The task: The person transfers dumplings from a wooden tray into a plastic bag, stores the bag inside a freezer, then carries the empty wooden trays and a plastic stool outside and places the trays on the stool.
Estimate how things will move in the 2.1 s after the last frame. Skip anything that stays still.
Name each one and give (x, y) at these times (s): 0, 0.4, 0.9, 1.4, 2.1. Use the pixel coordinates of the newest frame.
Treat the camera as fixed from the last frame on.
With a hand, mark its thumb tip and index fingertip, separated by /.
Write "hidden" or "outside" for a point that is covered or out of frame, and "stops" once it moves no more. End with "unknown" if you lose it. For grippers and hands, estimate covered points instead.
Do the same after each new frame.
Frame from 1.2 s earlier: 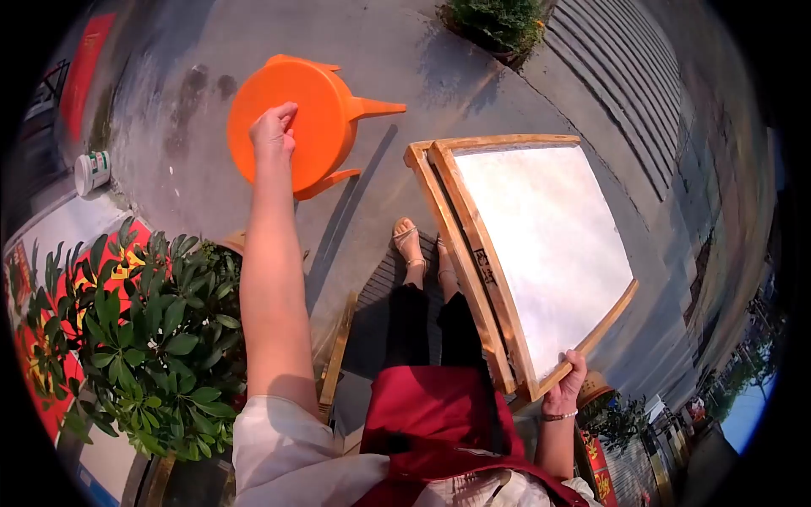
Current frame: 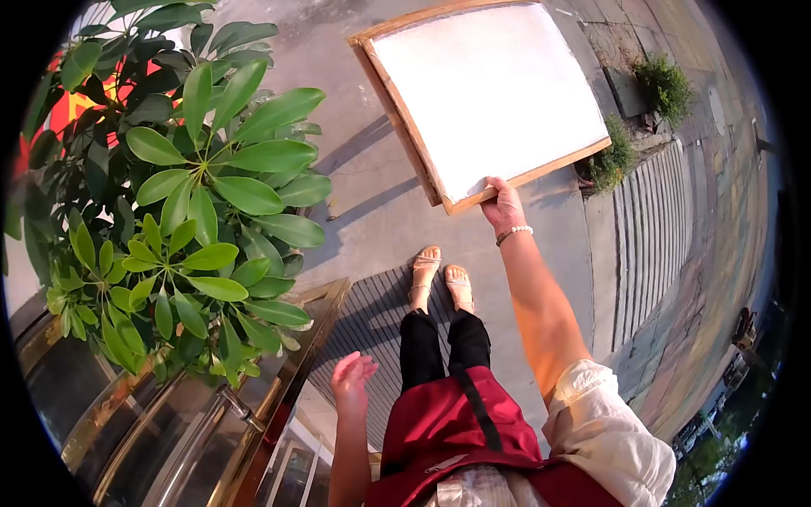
left hand: (359, 363)/(358, 354) (379, 445)/(377, 435) outside/(374, 502) outside outside
right hand: (490, 176)/(491, 177) (484, 238)/(488, 231) (461, 365)/(465, 345) (310, 459)/(302, 439) outside

